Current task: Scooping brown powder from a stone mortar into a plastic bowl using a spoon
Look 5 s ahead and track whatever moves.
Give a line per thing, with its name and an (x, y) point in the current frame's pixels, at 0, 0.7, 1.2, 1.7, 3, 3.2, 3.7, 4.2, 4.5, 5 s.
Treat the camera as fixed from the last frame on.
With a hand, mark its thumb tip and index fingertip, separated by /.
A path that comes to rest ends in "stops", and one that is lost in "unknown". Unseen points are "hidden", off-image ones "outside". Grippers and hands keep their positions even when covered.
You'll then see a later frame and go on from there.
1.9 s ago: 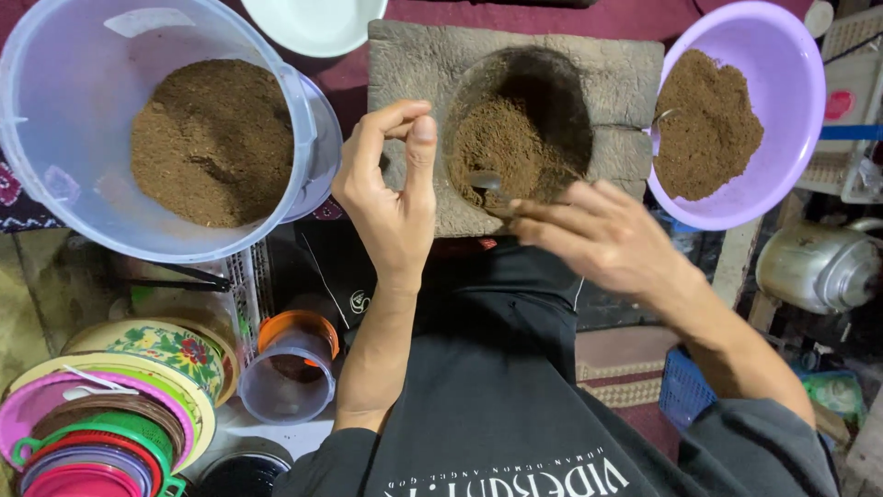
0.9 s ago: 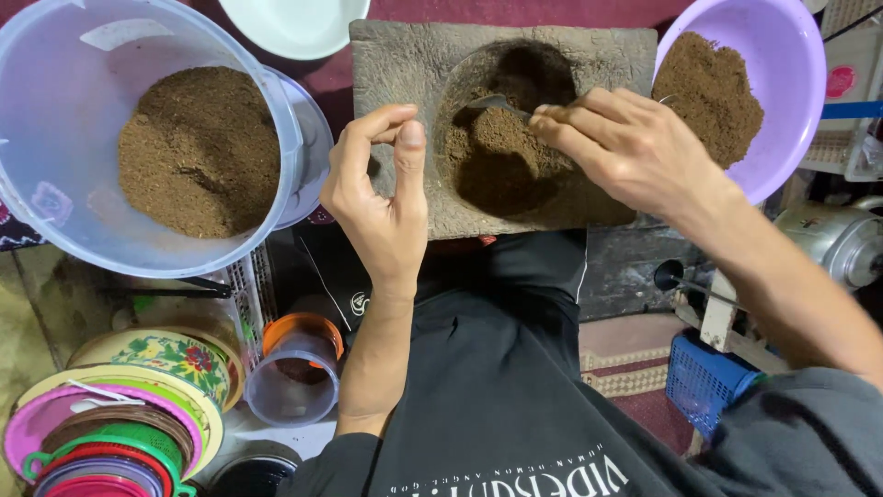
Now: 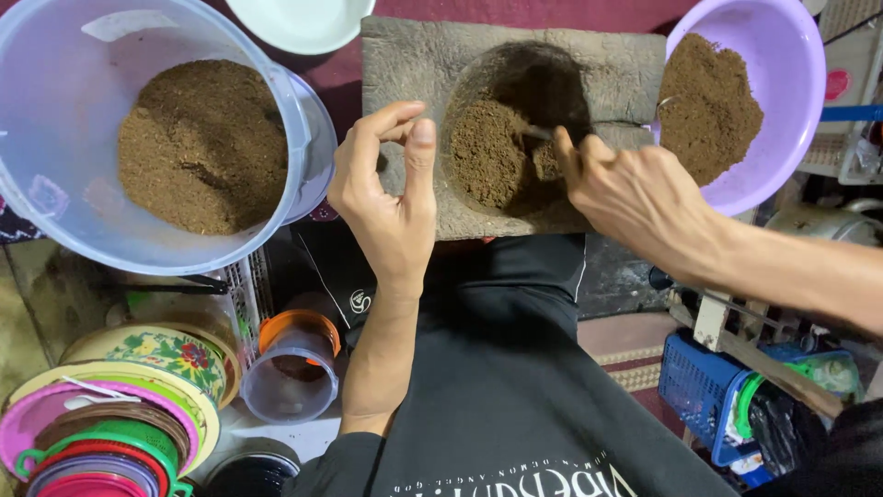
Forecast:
metal spoon: (544, 134) (525, 107) (487, 95) (511, 96) (600, 102) (575, 101) (545, 106) (516, 167) (513, 158) (555, 153)
left hand: (423, 126)/(420, 116) (439, 121)/(431, 107) (442, 118)/(430, 106) (441, 118)/(431, 105) (466, 119)/(452, 101) (472, 130)/(454, 103) (446, 131)/(453, 70) (450, 123)/(454, 67) (440, 121)/(452, 62) (408, 192)/(446, 102)
right hand: (588, 162)/(557, 125) (601, 113)/(538, 85) (563, 101)/(498, 76) (570, 104)/(527, 70) (631, 149)/(629, 116) (619, 147)/(609, 105) (572, 142)/(554, 102) (529, 175)/(517, 156) (530, 159)/(527, 149) (574, 161)/(574, 152)

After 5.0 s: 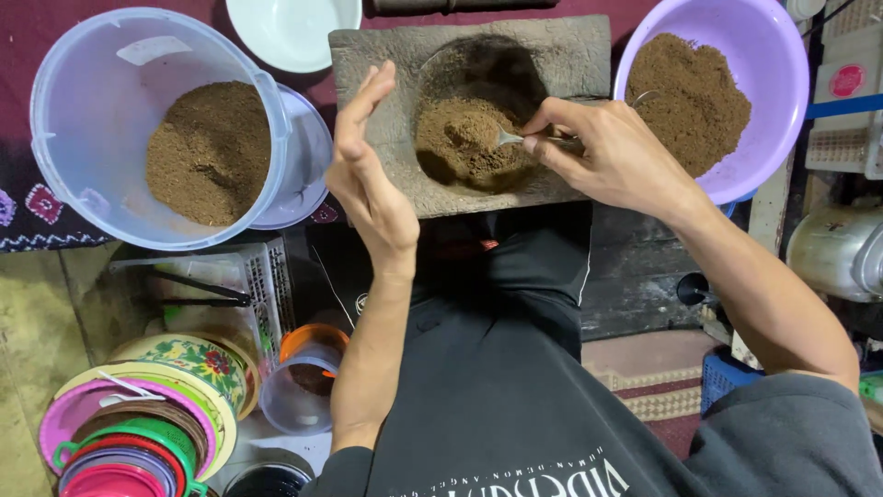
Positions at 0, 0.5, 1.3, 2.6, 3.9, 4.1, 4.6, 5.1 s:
metal spoon: (513, 138) (602, 131) (790, 123) (477, 86) (464, 127) (495, 134) (524, 123) (526, 131)
left hand: (348, 149)/(392, 86) (421, 136)/(474, 46) (671, 75)/(708, 30) (402, 108)/(407, 81) (389, 106)/(394, 74) stops
right hand: (529, 143)/(532, 138) (638, 136)/(617, 126) (814, 149)/(794, 129) (524, 106)/(499, 72) (508, 143)/(492, 118) (566, 114)/(521, 109) (570, 122)/(543, 100) (555, 124)/(542, 112)

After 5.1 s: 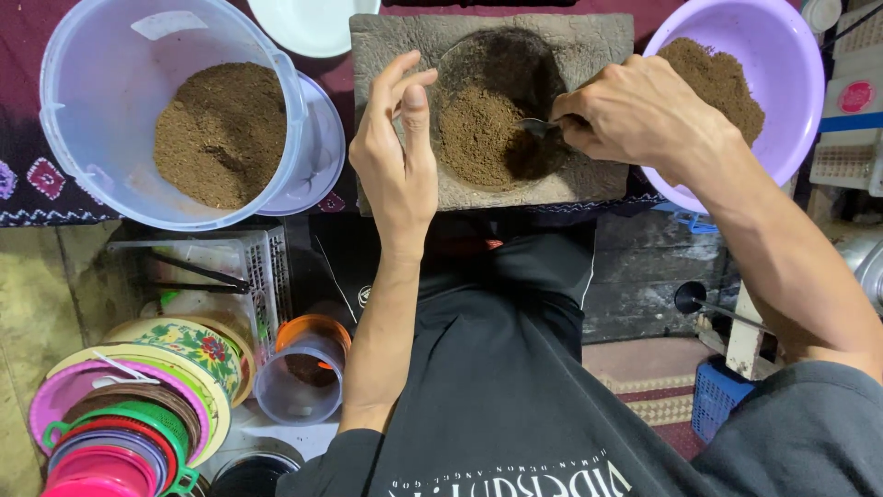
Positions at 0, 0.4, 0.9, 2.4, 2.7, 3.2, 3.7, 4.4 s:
metal spoon: (539, 127) (530, 134) (518, 140) (612, 99) (771, 107) (791, 116) (824, 111) (463, 111)
left hand: (411, 92)/(416, 60) (413, 89)/(417, 58) (416, 96)/(423, 64) (401, 120)/(463, 17) (593, 64)/outside (708, 89)/(714, 54) (679, 133)/(702, 79) (432, 98)/(423, 83)
right hand: (569, 121)/(556, 109) (551, 134)/(537, 111) (534, 141)/(522, 129) (652, 96)/(611, 91) (816, 114)/(782, 99) (807, 153)/(800, 122) (845, 151)/(833, 125) (515, 131)/(484, 93)

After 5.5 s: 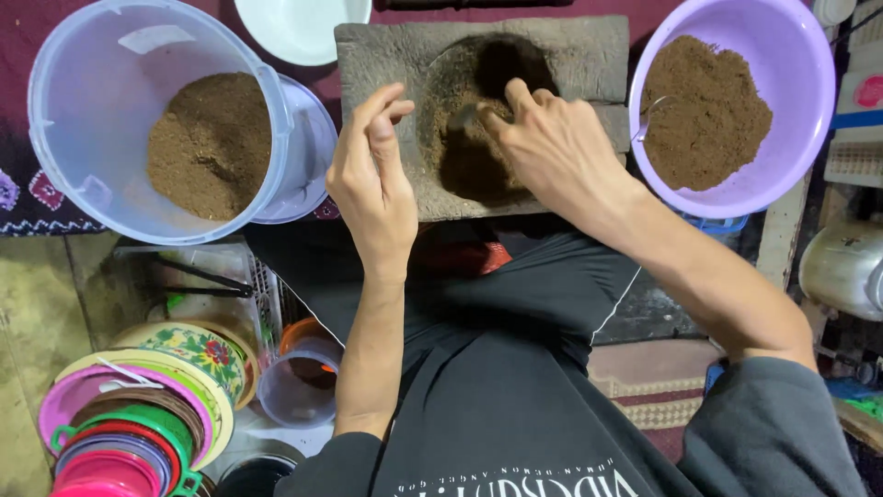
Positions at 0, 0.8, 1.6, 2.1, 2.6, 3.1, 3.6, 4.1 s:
metal spoon: (469, 119) (451, 86) (456, 108) (454, 124) (483, 124) (485, 100) (515, 148) (505, 153)
left hand: (377, 121)/(400, 92) (383, 127)/(398, 87) (388, 130)/(397, 91) (390, 126)/(399, 87) (383, 134)/(397, 91) (392, 134)/(401, 90) (384, 132)/(397, 87) (391, 132)/(401, 88)
right hand: (517, 125)/(493, 103) (498, 90)/(479, 70) (495, 113)/(503, 113) (485, 114)/(499, 117) (550, 130)/(497, 105) (548, 111)/(510, 81) (547, 149)/(522, 137) (523, 153)/(507, 150)

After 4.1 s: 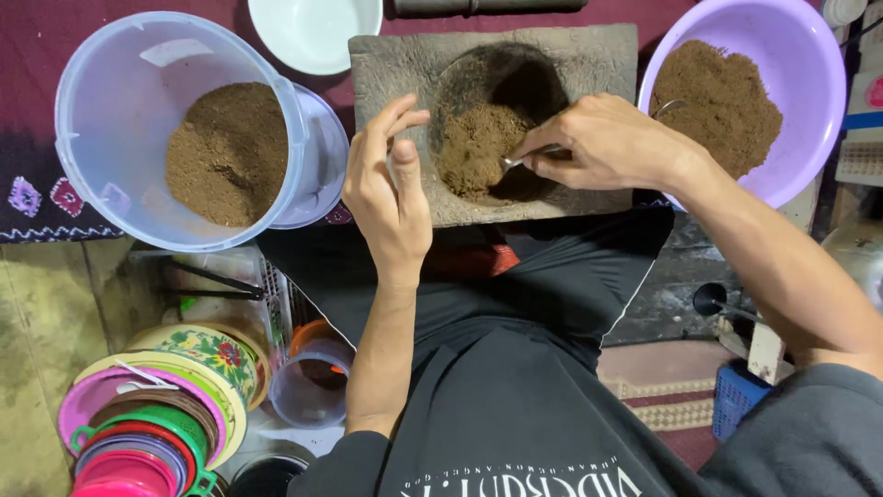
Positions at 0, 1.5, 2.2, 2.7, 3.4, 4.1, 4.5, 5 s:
metal spoon: (512, 162) (776, 151) (538, 108) (488, 188) (521, 110) (508, 86) (490, 164) (475, 96)
left hand: (403, 147)/(411, 102) (713, 126)/(703, 96) (473, 168)/(439, 117) (413, 124)/(410, 92) (409, 120)/(405, 96) (410, 123)/(403, 99) (417, 119)/(408, 96) (419, 122)/(409, 98)
right hand: (530, 161)/(514, 158) (794, 194)/(795, 159) (604, 121)/(569, 90) (512, 197)/(498, 172) (550, 110)/(548, 109) (577, 87)/(536, 65) (552, 155)/(517, 147) (512, 82)/(518, 76)

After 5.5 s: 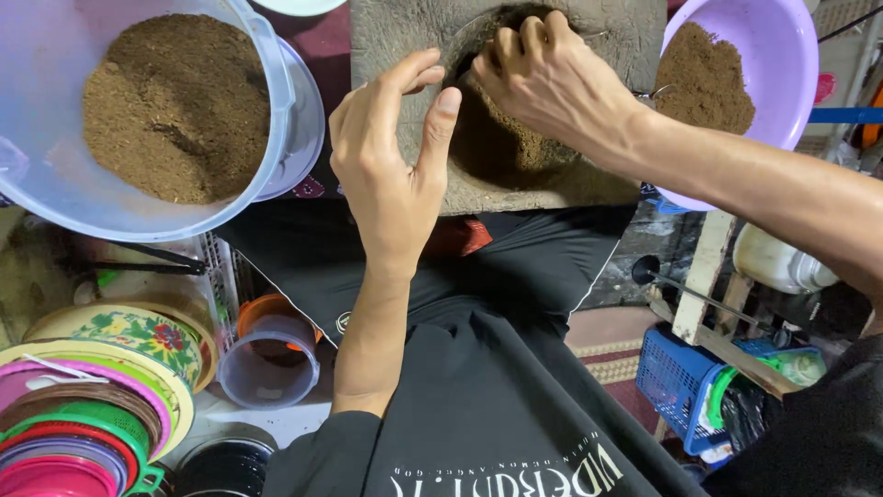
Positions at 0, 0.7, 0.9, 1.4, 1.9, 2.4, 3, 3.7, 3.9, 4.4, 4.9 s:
metal spoon: (466, 76) (481, 67) (484, 67) (480, 66) (482, 79) (478, 89) hidden hidden hidden (509, 50) (479, 65)
right hand: (502, 67)/(510, 56) (508, 33)/(523, 37) (518, 39)/(535, 48) (520, 63)/(525, 60) (505, 81)/(526, 81) (520, 80)/(491, 53) (519, 60)/(539, 43) (507, 117)/(499, 96) (511, 139)/(487, 118) (560, 70)/(522, 19) (535, 65)/(522, 30)

